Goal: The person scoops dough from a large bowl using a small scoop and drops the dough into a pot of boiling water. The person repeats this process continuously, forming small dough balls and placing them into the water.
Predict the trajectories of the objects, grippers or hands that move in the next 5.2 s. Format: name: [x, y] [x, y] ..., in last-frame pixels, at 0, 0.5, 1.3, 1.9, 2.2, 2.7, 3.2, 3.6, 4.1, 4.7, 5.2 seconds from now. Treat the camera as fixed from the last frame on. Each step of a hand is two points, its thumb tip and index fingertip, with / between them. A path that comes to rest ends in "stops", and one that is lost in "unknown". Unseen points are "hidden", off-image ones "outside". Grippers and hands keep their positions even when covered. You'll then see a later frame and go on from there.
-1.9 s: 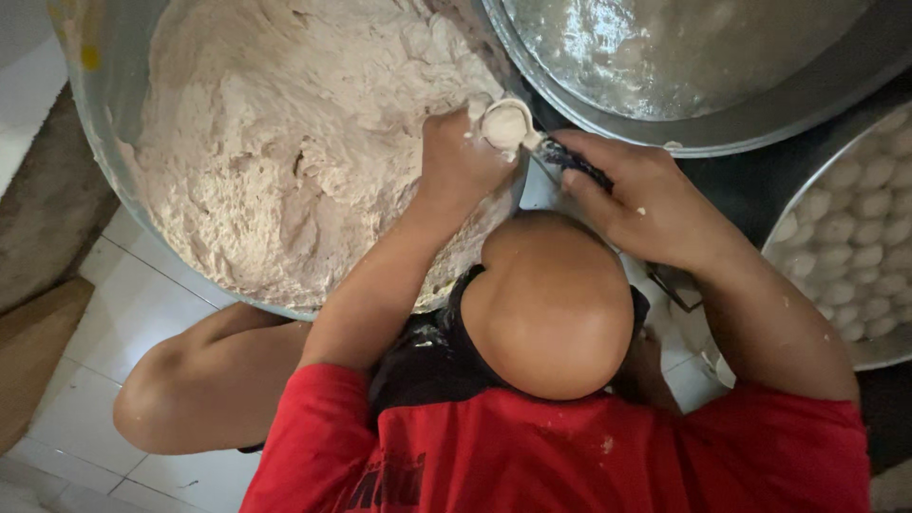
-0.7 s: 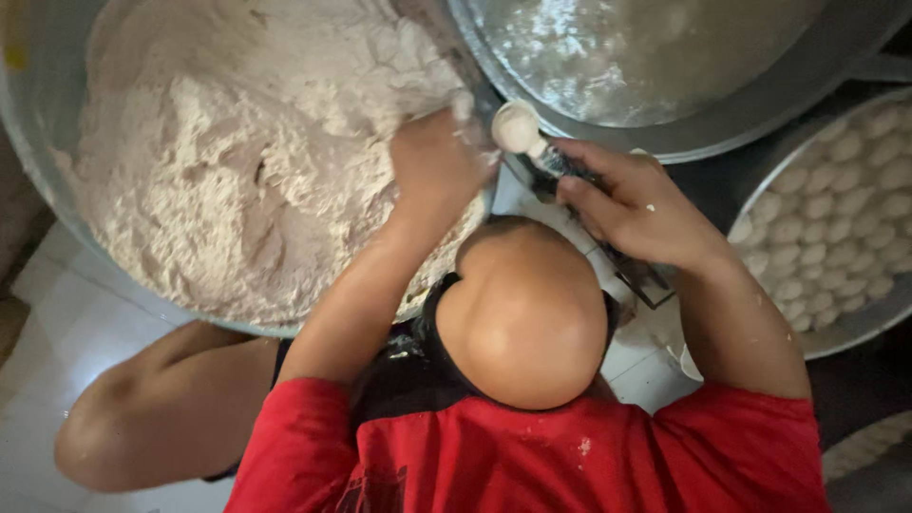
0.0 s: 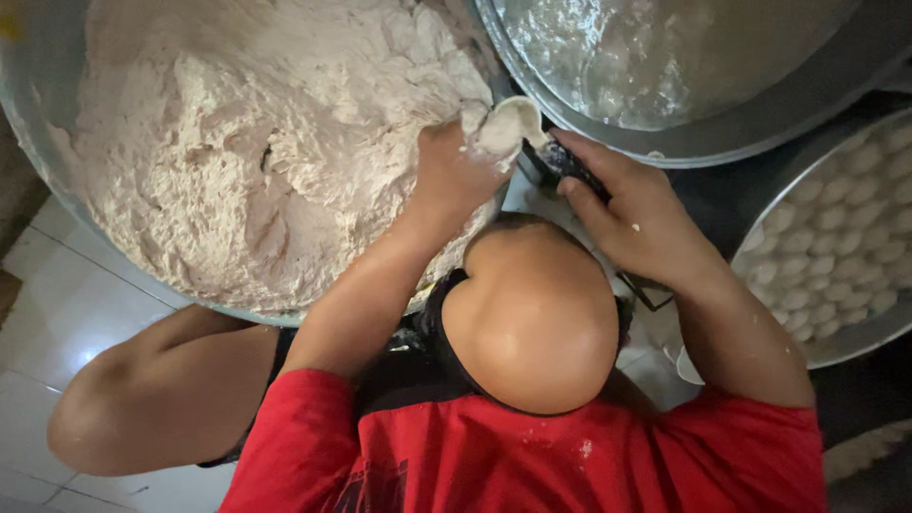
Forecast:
small white scoop with a dark handle: [542, 141] [641, 90] [554, 134] outside [575, 85] [545, 107] [534, 107] [523, 120] [644, 24] [538, 73] outside
left hand: [521, 141]/[505, 131] [508, 133]/[477, 141] [513, 145]/[485, 132] [486, 124]/[454, 114] [493, 95]/[472, 97] [494, 113]/[465, 115] [488, 107]/[471, 102] [497, 119]/[465, 114] [494, 101]/[483, 93] [415, 41]/[371, 42] [460, 62]/[438, 53]
right hand: [569, 187]/[562, 135] [659, 146]/[666, 92] [592, 165]/[572, 131] [758, 39]/outside [610, 122]/[599, 85] [581, 150]/[567, 103] [571, 147]/[566, 98] [566, 153]/[550, 104] [653, 87]/[651, 44] [573, 99]/[556, 69] outside

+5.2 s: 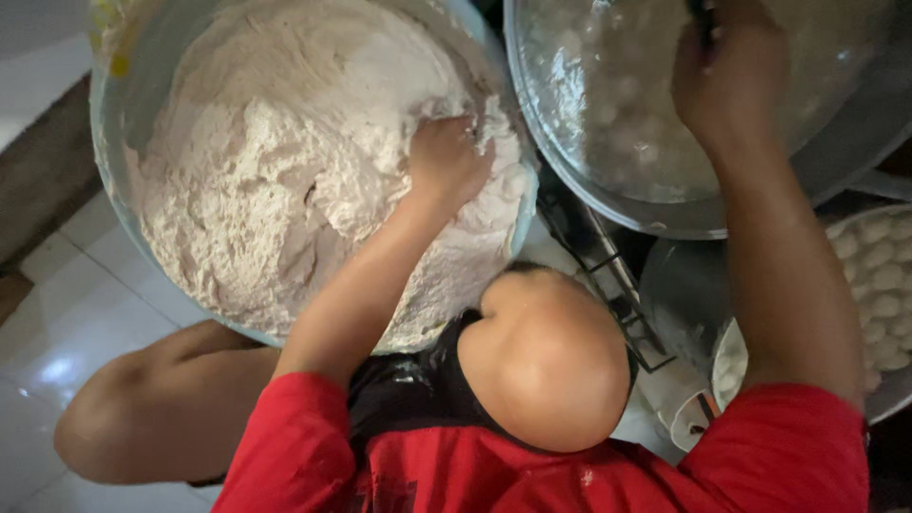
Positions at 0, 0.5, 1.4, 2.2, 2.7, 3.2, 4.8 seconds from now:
small white scoop with a dark handle: [698, 9] [533, 160] [519, 162] [527, 142] [593, 35] [526, 153] [709, 32]
left hand: [493, 134]/[474, 124] [522, 149]/[503, 129] [513, 148]/[495, 133] [504, 144]/[487, 131] [520, 151]/[495, 146] [507, 152]/[495, 135] [465, 5]/outside
right hand: [693, 20]/outside [564, 196]/[559, 153] [548, 192]/[540, 149] [565, 169]/[557, 130] [610, 77]/[598, 35] [561, 183]/[549, 140] [714, 76]/[729, 34]

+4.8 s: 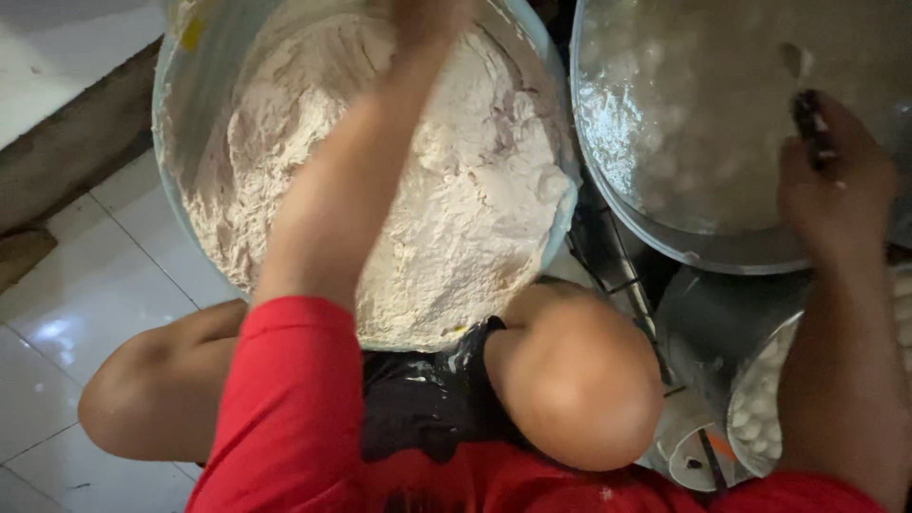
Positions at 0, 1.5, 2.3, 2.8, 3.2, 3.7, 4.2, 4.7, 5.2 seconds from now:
small white scoop with a dark handle: [804, 94] [623, 154] [778, 34] [601, 161] [687, 91] [601, 178] [733, 100] [593, 199] [774, 97]
left hand: [559, 30]/outside [576, 154]/[558, 134] [558, 178]/[538, 147] [576, 157]/[558, 132] [585, 164]/[559, 146] [581, 173]/[570, 148] [573, 177]/[546, 156] [570, 192]/[556, 160] [543, 230]/[547, 211]
right hand: [800, 137]/[824, 100] [661, 192]/[651, 155] [761, 37]/[776, 12] [629, 199]/[626, 165] [708, 140]/[703, 102] [627, 217]/[627, 179] [727, 152]/[740, 104] [614, 240]/[616, 195] [762, 132]/[773, 91]

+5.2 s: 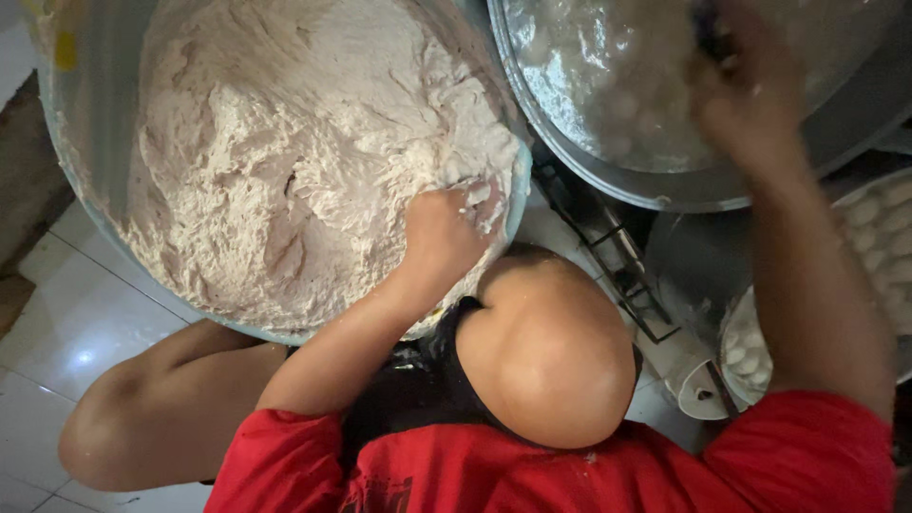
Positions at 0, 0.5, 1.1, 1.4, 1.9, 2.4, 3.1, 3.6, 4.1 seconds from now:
small white scoop with a dark handle: [705, 20] outside [761, 12] [707, 44] [537, 167] [700, 61] [611, 139] [639, 130] [557, 156]
left hand: [495, 211]/[495, 191] [502, 114]/[499, 116] [434, 71]/[415, 50] [508, 130]/[495, 119] [519, 156]/[501, 129] [517, 160]/[502, 143] [531, 159]/[511, 147] [527, 149]/[512, 139] [496, 129]/[483, 109]
right hand: [699, 61]/[703, 13] [774, 51]/outside [750, 58]/[775, 9] [703, 94]/[705, 59] [570, 208]/[558, 160] [700, 102]/[702, 68] [641, 183]/[634, 133] [658, 170]/[653, 135] [590, 180]/[573, 150]

